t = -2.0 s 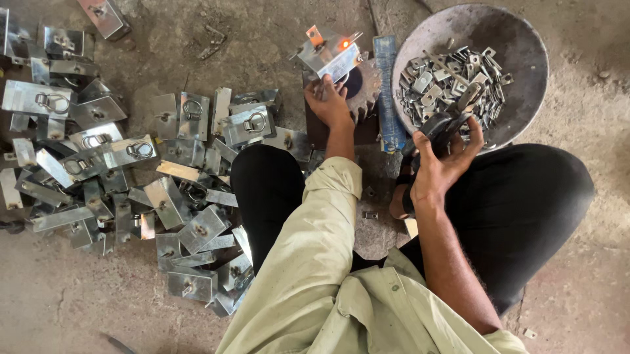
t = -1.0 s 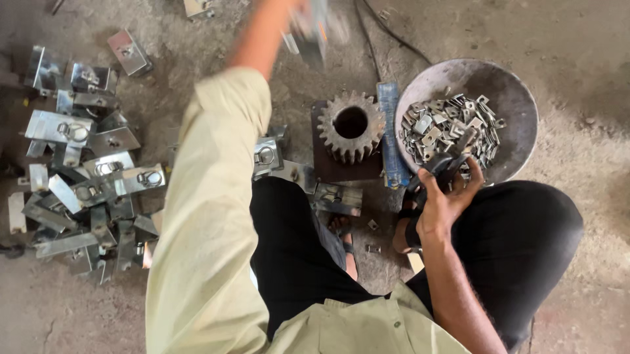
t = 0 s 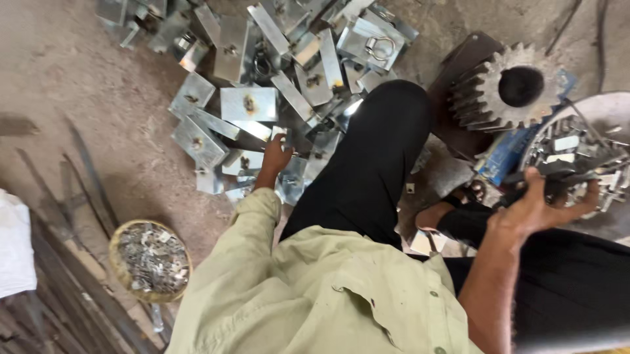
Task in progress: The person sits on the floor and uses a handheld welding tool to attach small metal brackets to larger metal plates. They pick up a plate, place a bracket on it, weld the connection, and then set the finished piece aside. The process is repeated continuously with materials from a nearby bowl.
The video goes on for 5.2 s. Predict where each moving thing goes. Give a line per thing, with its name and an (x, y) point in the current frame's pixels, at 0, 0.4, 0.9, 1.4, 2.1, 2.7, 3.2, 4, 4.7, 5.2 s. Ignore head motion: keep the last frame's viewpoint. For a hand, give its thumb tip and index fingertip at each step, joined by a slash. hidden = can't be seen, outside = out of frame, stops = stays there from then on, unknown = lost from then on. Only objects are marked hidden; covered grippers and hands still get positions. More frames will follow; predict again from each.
black welding electrode holder: (551, 179) (546, 180) (544, 173) (525, 158) (554, 186) (629, 223) outside outside outside outside
shiny box-shaped metal plate: (244, 193) (244, 193) (244, 193) (237, 205) (246, 205) (391, 90) outside (568, 80) stops
left hand: (294, 148)/(286, 135) (301, 166)/(293, 155) (293, 180)/(291, 179) (297, 189)/(291, 185) (276, 179)/(267, 172) (357, 97)/(355, 87) (622, 27)/(620, 42) (608, 123)/(625, 114) (626, 188)/outside (611, 184)/outside
right hand: (529, 179)/(592, 183) (512, 177)/(581, 177) (514, 171)/(575, 175) (512, 153)/(563, 152) (521, 178)/(588, 177) (594, 203)/outside (619, 221)/outside outside outside outside

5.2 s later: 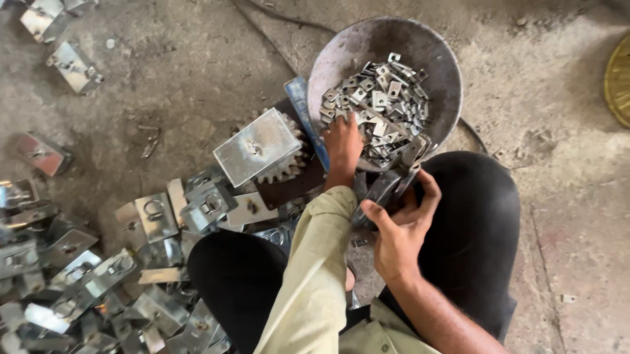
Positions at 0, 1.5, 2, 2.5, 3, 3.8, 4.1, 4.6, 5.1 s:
black welding electrode holder: (391, 185) (407, 226) (400, 213) (401, 208) (403, 203) (405, 207) (400, 199) (358, 202) (333, 202)
left hand: (356, 133)/(350, 115) (394, 132)/(394, 110) (386, 132)/(386, 111) (387, 133)/(382, 117) (391, 127)/(385, 115) (390, 127)/(384, 111) (387, 124)/(384, 113) (362, 137)/(362, 129) (374, 127)/(369, 118)
right hand: (365, 205)/(416, 172) (374, 248)/(431, 213) (371, 234)/(425, 198) (373, 227)/(425, 192) (370, 230)/(422, 194) (377, 228)/(427, 193) (370, 217)/(424, 183) (333, 225)/(385, 186) (307, 228)/(353, 185)

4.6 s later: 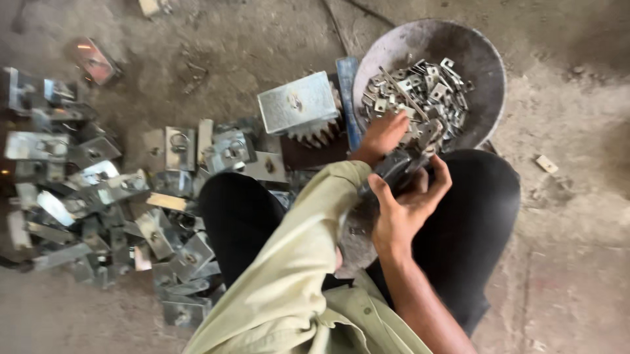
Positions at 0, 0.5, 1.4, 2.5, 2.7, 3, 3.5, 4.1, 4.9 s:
black welding electrode holder: (402, 165) (380, 158) (333, 184) (310, 180) (310, 178) (310, 179) (311, 181) (313, 176) (305, 180)
left hand: (405, 130)/(408, 123) (420, 124)/(419, 113) (278, 145)/(280, 145) (277, 146)/(282, 148) (277, 146)/(283, 148) (277, 146)/(282, 148) (277, 147)/(283, 150) (286, 148)/(288, 148) (294, 148)/(290, 143)
right hand: (371, 179)/(431, 159) (347, 174)/(403, 148) (312, 197)/(345, 168) (297, 196)/(319, 164) (298, 195)/(318, 163) (297, 196)/(318, 163) (299, 195)/(319, 164) (302, 194)/(319, 163) (296, 198)/(305, 166)

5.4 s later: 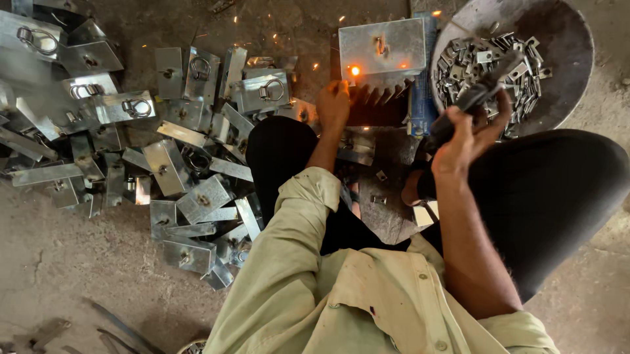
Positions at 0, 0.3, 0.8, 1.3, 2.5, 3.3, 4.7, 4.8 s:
black welding electrode holder: (471, 100) (466, 102) (467, 94) (433, 106) (424, 106) (431, 100) (622, 106) outside
shiny box-shaped metal plate: (382, 48) (379, 50) (384, 59) (362, 35) (356, 27) (360, 29) (397, 41) (397, 41)
small metal bracket with hole: (348, 80) (344, 81) (398, 101) (401, 57) hidden hidden (435, 5) (435, 5)
left hand: (343, 81)/(335, 83) (329, 28)/(316, 17) (347, 74)/(352, 65) (348, 63)/(344, 54) (350, 64)/(347, 56) (354, 61)/(348, 57) (433, 69)/(428, 84) (450, 80)/(443, 88)
right hand: (453, 112)/(501, 89) (447, 117)/(492, 93) (446, 108)/(494, 86) (411, 121)/(455, 85) (408, 120)/(442, 83) (413, 117)/(449, 81) (603, 114)/outside (624, 117)/outside

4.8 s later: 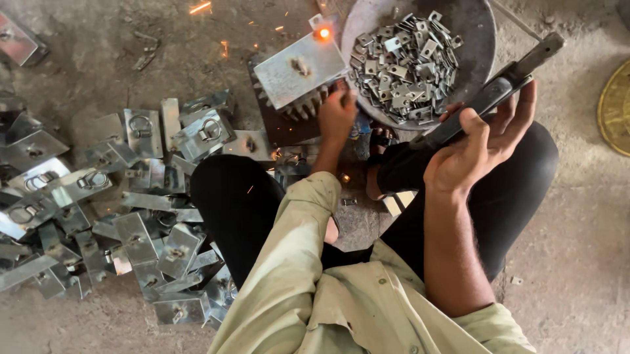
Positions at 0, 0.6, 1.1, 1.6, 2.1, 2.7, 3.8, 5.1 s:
black welding electrode holder: (484, 100) (483, 89) (383, 112) (320, 132) (314, 132) (308, 140) (310, 136) (339, 113)
left hand: (355, 91)/(353, 99) (380, 92)/(380, 86) (276, 113)/(273, 113) (262, 113)/(267, 119) stops
right hand: (465, 116)/(527, 80) (466, 109)/(516, 68) (366, 135)/(413, 95) (306, 151)/(332, 111) (302, 152)/(322, 114) (297, 161)/(314, 121) (298, 155)/(312, 119) (324, 130)/(355, 93)

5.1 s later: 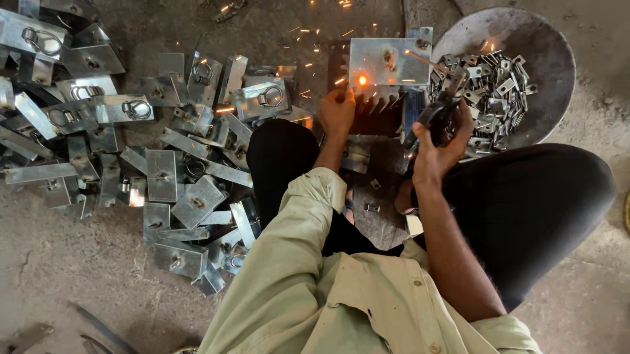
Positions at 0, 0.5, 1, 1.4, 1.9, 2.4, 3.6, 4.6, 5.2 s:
black welding electrode holder: (438, 113) (464, 114) (475, 108) (425, 115) (406, 115) (406, 110) (413, 110) (437, 115) (420, 122)
shiny box-shaped metal plate: (389, 62) (378, 71) (379, 68) (349, 51) (346, 47) (343, 46) (351, 43) hidden hidden
small metal bracket with hole: (425, 34) (403, 33) (370, 24) (323, 19) (318, 20) (313, 20) hidden hidden hidden
small metal bracket with hole: (356, 88) (353, 107) (403, 106) (386, 68) hidden hidden hidden hidden hidden
left hand: (350, 91)/(347, 94) (338, 41)/(333, 53) (352, 88)/(358, 80) (336, 79)/(333, 71) (339, 83)/(335, 75) (335, 80)/(333, 76) (337, 82)/(337, 78) outside (240, 215)/(230, 210)
right hand: (415, 124)/(463, 100) (443, 126)/(494, 105) (454, 123)/(504, 104) (407, 132)/(444, 99) (389, 130)/(417, 94) (389, 125)/(415, 92) (397, 122)/(426, 91) (413, 123)/(454, 97) (407, 133)/(436, 102)

